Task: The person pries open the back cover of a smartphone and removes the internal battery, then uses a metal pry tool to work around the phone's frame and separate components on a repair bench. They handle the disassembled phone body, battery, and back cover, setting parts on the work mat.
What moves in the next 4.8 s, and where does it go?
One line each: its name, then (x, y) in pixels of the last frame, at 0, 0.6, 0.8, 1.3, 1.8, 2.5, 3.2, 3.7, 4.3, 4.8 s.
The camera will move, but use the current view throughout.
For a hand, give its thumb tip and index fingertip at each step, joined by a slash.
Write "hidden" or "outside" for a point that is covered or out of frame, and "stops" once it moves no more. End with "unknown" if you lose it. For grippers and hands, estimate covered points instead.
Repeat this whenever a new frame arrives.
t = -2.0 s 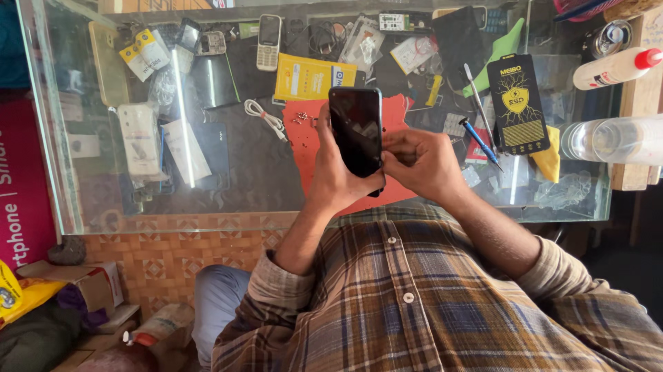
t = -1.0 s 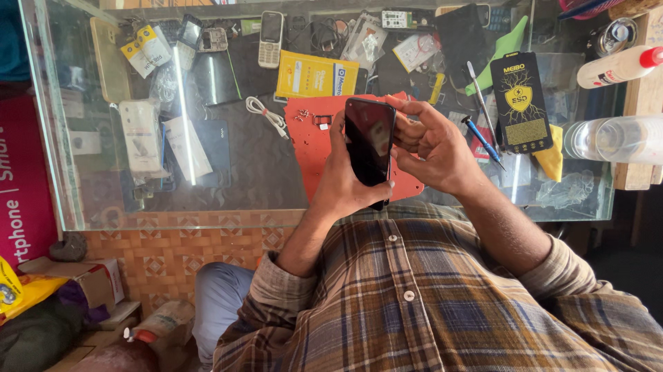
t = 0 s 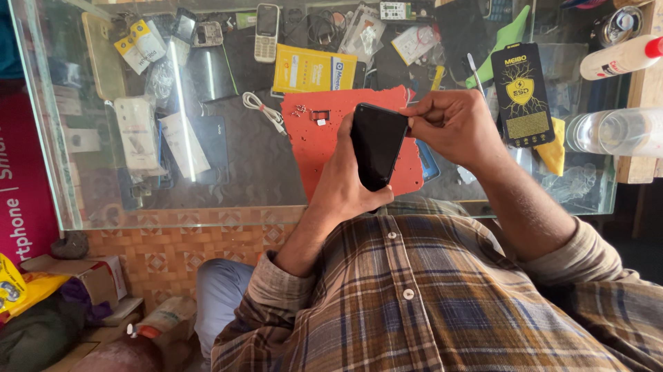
smartphone body with battery: (378, 146) (381, 147) (387, 150) (381, 166) (385, 161) (388, 160) (397, 172) (381, 153) (357, 140) (354, 150)
black and blue phone back frame: hidden hidden hidden (395, 168) hidden hidden hidden hidden (377, 132) (377, 139)
left hand: (388, 185)/(350, 108) (388, 190)/(355, 110) (388, 195)/(361, 114) (382, 207)/(382, 126) (389, 205)/(376, 121) (378, 201)/(370, 118) (374, 208)/(391, 133) (382, 197)/(369, 109) (364, 162)/(352, 96) (357, 172)/(364, 112)
right hand: (411, 119)/(406, 116) (417, 121)/(402, 113) (417, 121)/(404, 116) (413, 109)/(394, 111) (421, 114)/(396, 110) (418, 139)/(398, 118) (416, 141)/(407, 132) (419, 115)/(411, 102) (386, 180)/(393, 175) (391, 163)/(393, 132)

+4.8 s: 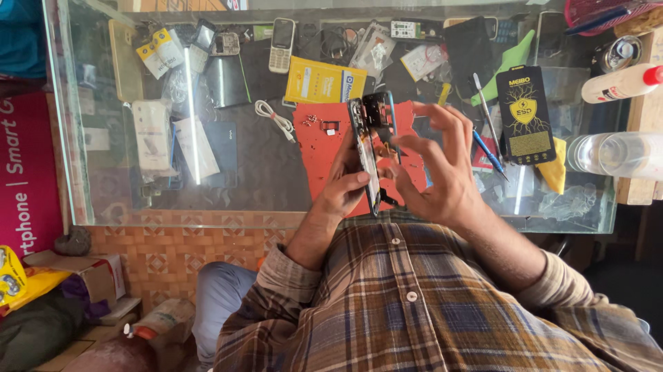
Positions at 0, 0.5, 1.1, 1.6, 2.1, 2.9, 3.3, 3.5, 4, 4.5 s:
smartphone body with battery: (364, 155) (377, 168) (383, 168) (383, 168) (386, 168) (384, 167) (380, 169) (380, 170) stops
black and blue phone back frame: (385, 145) (407, 161) (415, 162) (415, 162) (418, 162) (413, 161) stops
left hand: (365, 175)/(373, 120) (372, 191)/(393, 137) (379, 188)/(399, 127) (381, 187)/(398, 124) (382, 187)/(399, 126) (380, 187)/(400, 126) (377, 188)/(399, 132) (375, 191)/(398, 134) stops
right hand: (398, 167)/(400, 138) (393, 158)/(386, 146) (400, 151)/(393, 144) (401, 154)/(394, 144) (404, 147)/(399, 144) (404, 141)/(399, 141) (392, 164)/(393, 145) (389, 167)/(392, 149) (393, 162)/(397, 152) (396, 160)/(399, 151)

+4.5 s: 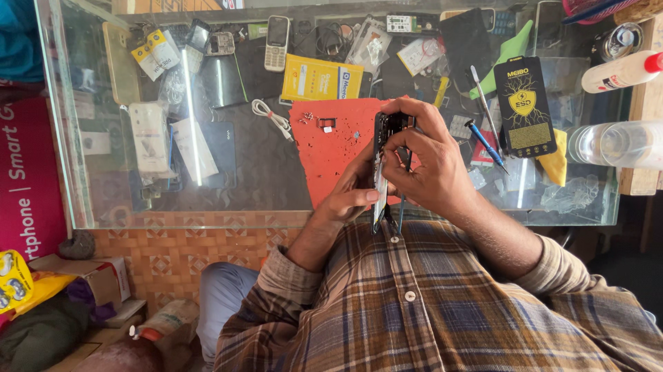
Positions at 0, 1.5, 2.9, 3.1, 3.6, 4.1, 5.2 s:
smartphone body with battery: (380, 172) (279, 194) (248, 196) (291, 181) (290, 179) (283, 199) (287, 191)
black and blue phone back frame: (400, 165) (342, 138) (244, 139) stops
left hand: (372, 195)/(394, 136) (276, 204)/(282, 152) (250, 209)/(254, 156) (290, 194)/(298, 142) (286, 190)/(297, 140) (281, 211)/(290, 159) (285, 203)/(296, 150)
right hand: (390, 159)/(393, 149) (376, 160)/(375, 153) (390, 140)/(385, 130) (430, 144)/(426, 137) (420, 157)/(421, 156) (411, 168)/(410, 162) (330, 113)/(313, 108)

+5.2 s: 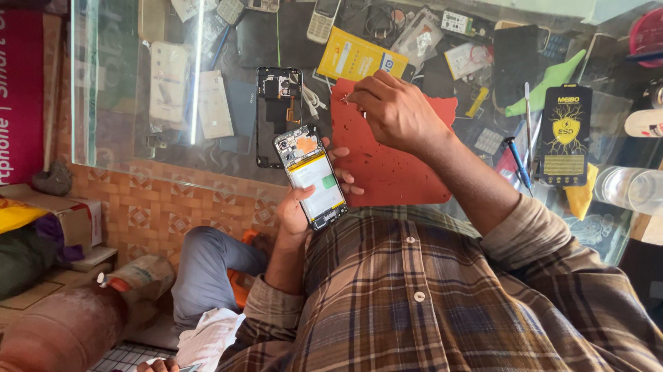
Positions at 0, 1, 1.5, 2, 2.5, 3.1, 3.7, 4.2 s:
right hand: (370, 108)/(354, 100) (396, 150)/(391, 146) (365, 123)/(373, 123) (414, 140)/(411, 139) (397, 197)/(404, 192) (386, 116)/(396, 112) (369, 98)/(371, 94) (376, 113)/(384, 107)

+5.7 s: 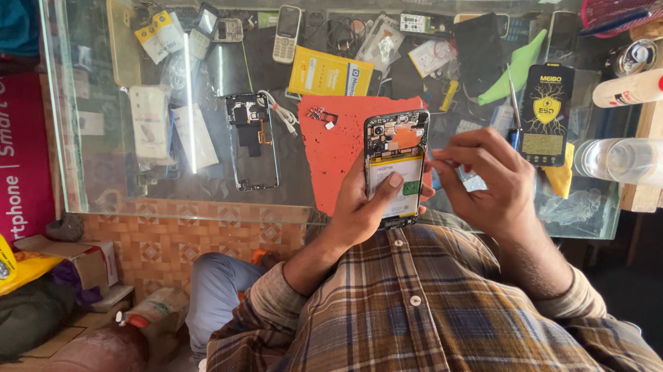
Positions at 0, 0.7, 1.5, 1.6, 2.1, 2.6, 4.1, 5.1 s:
smartphone body with battery: (396, 168) (401, 172) (382, 156) (383, 157) (378, 149) (383, 143) (383, 154) (380, 157)
left hand: (399, 173)/(410, 148) (354, 167)/(408, 145) (354, 157)/(378, 133) (357, 159)/(381, 135) (393, 159)/(382, 130) (396, 161)/(387, 133) (392, 175)/(385, 152) (388, 171)/(382, 148)
right hand: (439, 161)/(442, 152) (427, 156)/(433, 147) (405, 175)/(412, 158) (412, 167)/(416, 157) (410, 167)/(414, 159) (405, 171)/(417, 164) (409, 162)/(422, 156) (416, 159)/(420, 158)

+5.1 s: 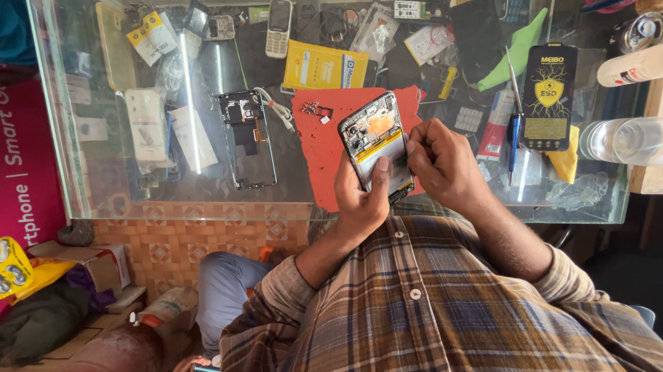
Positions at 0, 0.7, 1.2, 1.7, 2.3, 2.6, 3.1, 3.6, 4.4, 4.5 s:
smartphone body with battery: (377, 148) (364, 141) (371, 140) (362, 146) (366, 144) (374, 148) (380, 147) (394, 135) (396, 143) (394, 142)
left hand: (385, 161)/(378, 139) (380, 154)/(371, 125) (387, 156)/(379, 128) (371, 155)/(362, 126) (354, 145)/(369, 126) (356, 145)/(376, 125) (367, 140)/(379, 124) (389, 155)/(378, 114) (381, 156)/(380, 127) (380, 153)/(378, 123)
right hand: (413, 147)/(417, 147) (402, 157)/(412, 151) (402, 151)/(417, 143) (416, 152)/(422, 143) (409, 156)/(408, 154) (416, 166)/(412, 166) (410, 152)/(399, 155) (427, 133)/(415, 141) (431, 147)/(423, 155) (432, 146)/(423, 154)

